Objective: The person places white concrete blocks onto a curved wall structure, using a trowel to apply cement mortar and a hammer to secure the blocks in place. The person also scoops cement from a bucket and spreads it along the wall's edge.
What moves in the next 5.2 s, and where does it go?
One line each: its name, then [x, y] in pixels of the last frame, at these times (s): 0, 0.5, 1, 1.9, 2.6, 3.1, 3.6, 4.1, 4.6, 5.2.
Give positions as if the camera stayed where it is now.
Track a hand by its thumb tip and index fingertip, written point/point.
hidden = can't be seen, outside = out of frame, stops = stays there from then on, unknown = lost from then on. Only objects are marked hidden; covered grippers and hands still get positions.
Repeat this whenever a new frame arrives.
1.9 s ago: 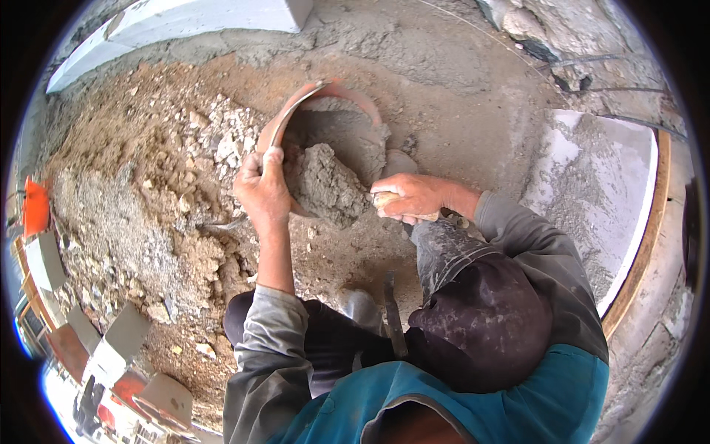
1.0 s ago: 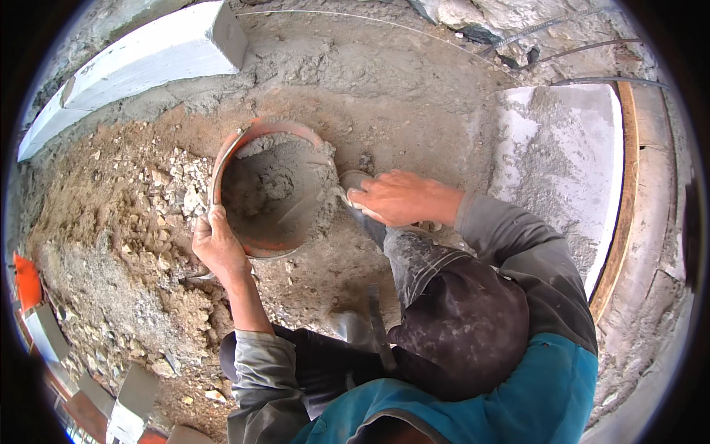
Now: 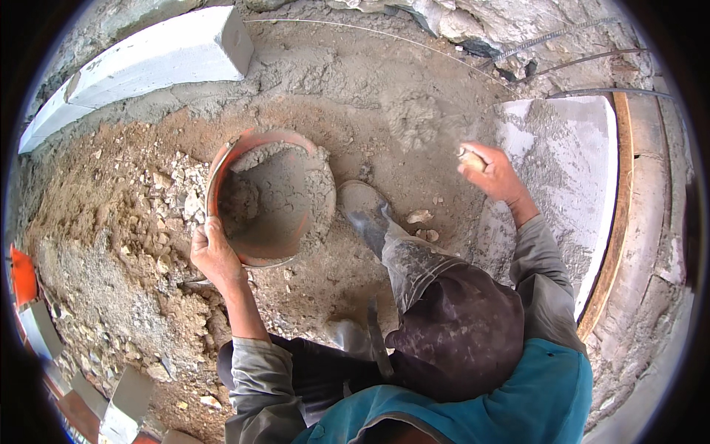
wooden-handled mortar trowel: [435, 137] [444, 115] [307, 93] [286, 169] [261, 154] outside outside outside outside [437, 334]
orange bucket with a little mortar: [271, 198] [258, 205] [255, 212] [258, 208] [263, 202] stops
left hand: [209, 217]/[221, 224] [200, 231]/[212, 239] [202, 244]/[216, 250] [205, 240]/[218, 245] [229, 337]/[208, 337] outside outside outside outside unknown
right hand: [462, 170]/[458, 149] [444, 134]/[442, 133] [302, 98]/[303, 108] [337, 196]/[316, 168] [328, 172]/[308, 141] unknown

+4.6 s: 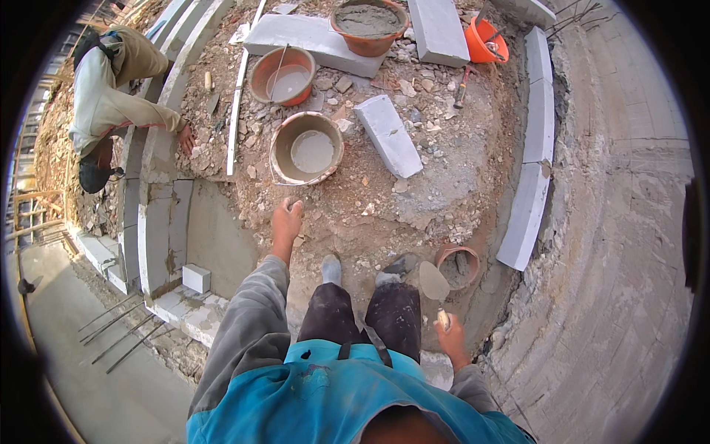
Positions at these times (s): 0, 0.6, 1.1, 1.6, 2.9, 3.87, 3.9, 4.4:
wooden-handled mortar trowel: [437, 296] [471, 335] [439, 308] [444, 311] [417, 221] [340, 172] [337, 173] [328, 163]
orange bucket full of mortar: [368, 26] [368, 26] [375, 27] [452, 87] [467, 157] stops
pale crusted bucket of thin cement: [306, 149] [306, 149] [306, 149] [306, 149] [306, 149] [335, 155] [335, 156] [317, 159]
left hand: [298, 204]/[297, 203] [369, 72]/[364, 76] outside/[350, 1] [468, 50]/[458, 53] [274, 184]/[256, 194] [304, 174]/[301, 165] [304, 175]/[301, 166] [279, 173]/[281, 165]
right hand: [436, 323]/[445, 315] [467, 341]/[468, 343] [434, 315]/[434, 320] [435, 330]/[433, 334] [432, 245]/[437, 233] [361, 177]/[361, 169] [358, 180]/[358, 171] [345, 188]/[347, 176]

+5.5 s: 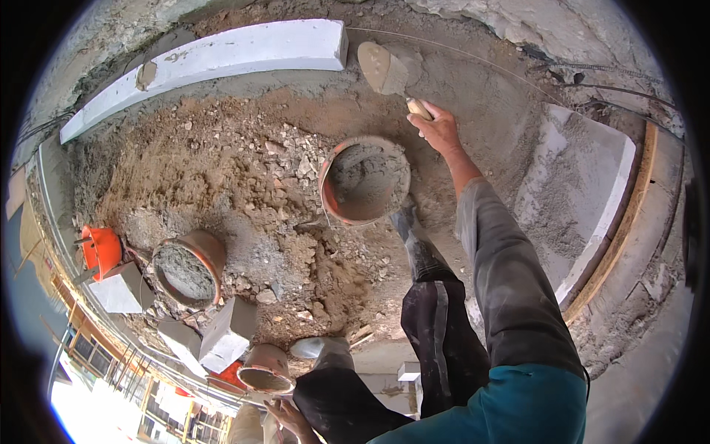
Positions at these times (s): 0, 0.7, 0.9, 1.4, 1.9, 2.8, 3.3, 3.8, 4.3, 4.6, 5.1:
wooden-handled mortar trowel: [394, 82] [363, 76] [358, 66] [367, 62] [366, 78] [271, 285] [209, 246] [212, 290] stops
long white concrete block: [181, 343] [181, 343] [181, 343] [181, 343] [181, 343] [181, 343] [181, 343] [181, 343] [192, 347] [197, 356] [182, 368]
left hand: [280, 400]/[263, 400] [288, 394]/[266, 389] [290, 396]/[266, 389] [294, 401]/[273, 396] [293, 402]/[272, 395] [306, 430]/[281, 429] [316, 441]/[304, 443] [207, 378]/[213, 367] [199, 344]/[207, 330] [198, 361]/[209, 349] [192, 356]/[199, 353]
right hand: [410, 116]/[418, 103] [379, 119]/[392, 97] [369, 99]/[380, 78] [379, 91]/[388, 75] [370, 110]/[382, 91] [302, 327]/[291, 303] [216, 263]/[223, 256] [188, 297]/[183, 266] [162, 322]/[153, 307] [176, 319]/[175, 302] [192, 354]/[171, 346]

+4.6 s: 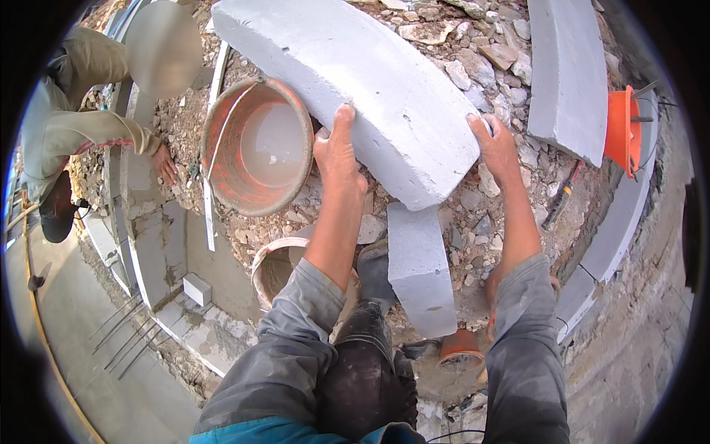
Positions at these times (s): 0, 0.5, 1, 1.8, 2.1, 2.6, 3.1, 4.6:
long white concrete block: [355, 91] [366, 49] [384, 39] [599, 364] outside outside outside [477, 389]
left hand: [353, 105]/[347, 117] [420, 164]/[384, 134] [459, 338]/[429, 275] [437, 279]/[426, 258] [454, 410]/[452, 380] outside outside [480, 384]/[489, 391]
right hand: [470, 119]/[478, 118] [394, 120]/[434, 51] [390, 90]/[420, 22] [592, 360]/[654, 241] outside outside outside [456, 402]/[477, 400]

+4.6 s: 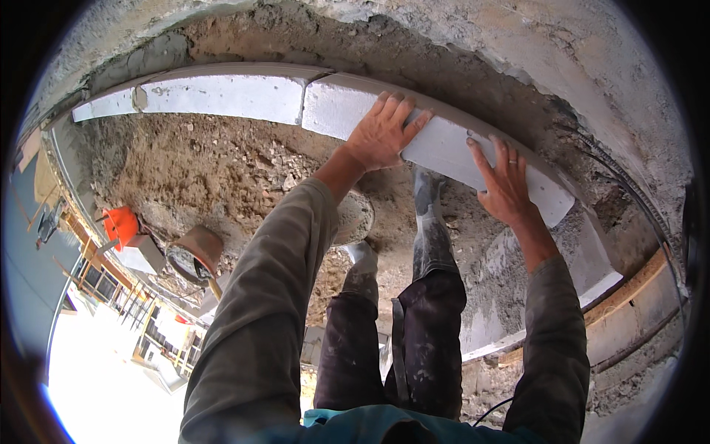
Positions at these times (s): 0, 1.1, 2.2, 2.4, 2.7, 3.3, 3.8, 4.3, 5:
left hand: [403, 151]/[434, 111] [321, 86]/[281, 68] [324, 93]/[266, 80] [324, 87]/[266, 76] [320, 101]/[264, 86] [311, 100]/[260, 84] [300, 99]/[254, 83] stops
right hand: [485, 187]/[473, 141] [479, 173]/[456, 138] [480, 181]/[472, 132] [479, 183]/[473, 133] [479, 181]/[472, 131] [458, 165]/[484, 125] [550, 189]/[553, 189] [549, 190]/[544, 195] [546, 187]/[539, 195]

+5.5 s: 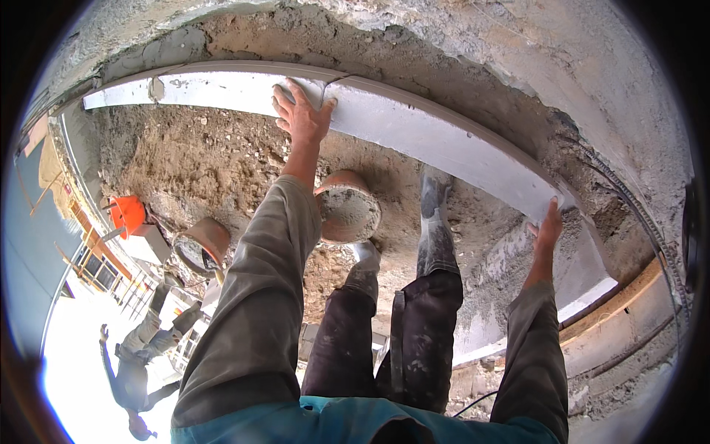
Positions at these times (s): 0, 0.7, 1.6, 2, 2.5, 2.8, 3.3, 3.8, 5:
left hand: [334, 103]/[286, 80] [348, 184]/[303, 169] [320, 332]/[315, 324] [283, 326]/[282, 314] [327, 166]/[317, 164] [334, 103]/[326, 117] [350, 102]/[349, 119] [359, 144]/[331, 145] [277, 325]/[280, 320]
right hand: [555, 199]/[550, 202] [534, 235]/[556, 221] [444, 296]/[464, 265] [458, 328]/[480, 304] [554, 225]/[558, 220] [566, 183]/[549, 185] [561, 185]/[546, 187] [561, 208]/[562, 201] [237, 199]/[232, 160]

